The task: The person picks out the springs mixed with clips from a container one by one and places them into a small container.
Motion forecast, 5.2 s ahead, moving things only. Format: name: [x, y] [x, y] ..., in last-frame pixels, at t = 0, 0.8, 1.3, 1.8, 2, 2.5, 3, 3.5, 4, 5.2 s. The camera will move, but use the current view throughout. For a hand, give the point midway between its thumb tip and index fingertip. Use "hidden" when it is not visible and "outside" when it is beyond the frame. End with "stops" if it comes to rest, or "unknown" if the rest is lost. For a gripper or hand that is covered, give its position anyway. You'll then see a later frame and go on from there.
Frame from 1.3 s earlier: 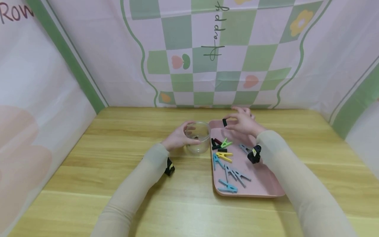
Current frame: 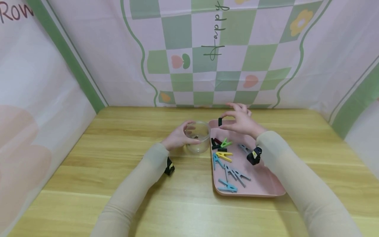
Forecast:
short black spring: [220, 122] [213, 124] [206, 126] [203, 128] [203, 128] [201, 136] stops
right hand: [229, 123] [222, 126] [215, 127] [212, 129] [211, 129] [212, 127] [213, 127] [216, 126] [220, 126] [234, 138]

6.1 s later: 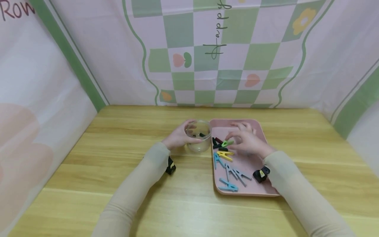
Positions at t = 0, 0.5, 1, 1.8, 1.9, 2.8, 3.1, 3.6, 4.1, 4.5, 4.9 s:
black spring: [223, 149] [223, 149] [223, 149] [223, 149] [223, 149] [224, 148] [224, 148] [224, 145] [223, 143] stops

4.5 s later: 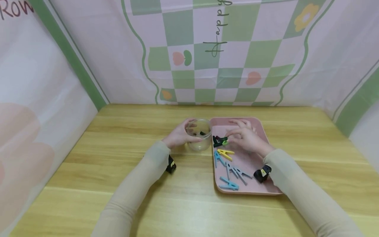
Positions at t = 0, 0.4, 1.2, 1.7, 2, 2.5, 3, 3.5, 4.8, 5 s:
black spring: [223, 140] [222, 139] [222, 129] [215, 125] [210, 125] [207, 124] [204, 126] hidden hidden hidden
right hand: [235, 139] [235, 138] [236, 129] [228, 126] [223, 125] [220, 124] [216, 126] [214, 123] unknown

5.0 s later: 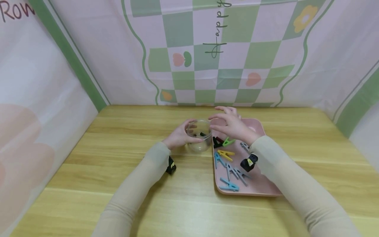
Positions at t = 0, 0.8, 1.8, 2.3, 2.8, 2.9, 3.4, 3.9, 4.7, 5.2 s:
right hand: [218, 123] [224, 126] [231, 137] [231, 140] [230, 144] stops

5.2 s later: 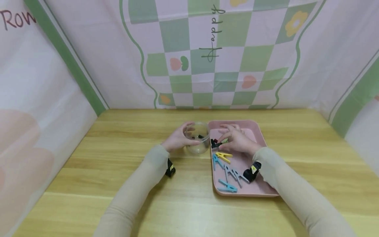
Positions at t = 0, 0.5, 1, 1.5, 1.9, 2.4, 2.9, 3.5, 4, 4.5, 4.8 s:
black spring: [217, 145] [216, 144] [216, 141] [215, 137] [215, 132] [211, 129] [205, 128] [202, 129] [193, 147] stops
right hand: [227, 146] [227, 145] [227, 141] [228, 137] [227, 132] [223, 129] [217, 128] [213, 129] [211, 122] [213, 124] [216, 124]

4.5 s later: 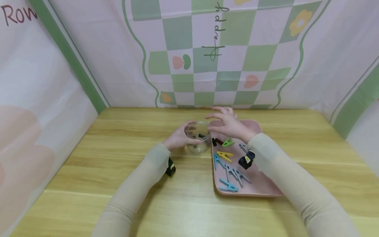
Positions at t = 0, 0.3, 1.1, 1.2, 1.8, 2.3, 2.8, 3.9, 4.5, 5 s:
right hand: [215, 123] [218, 123] [226, 127] [226, 128] [226, 133] [224, 141] stops

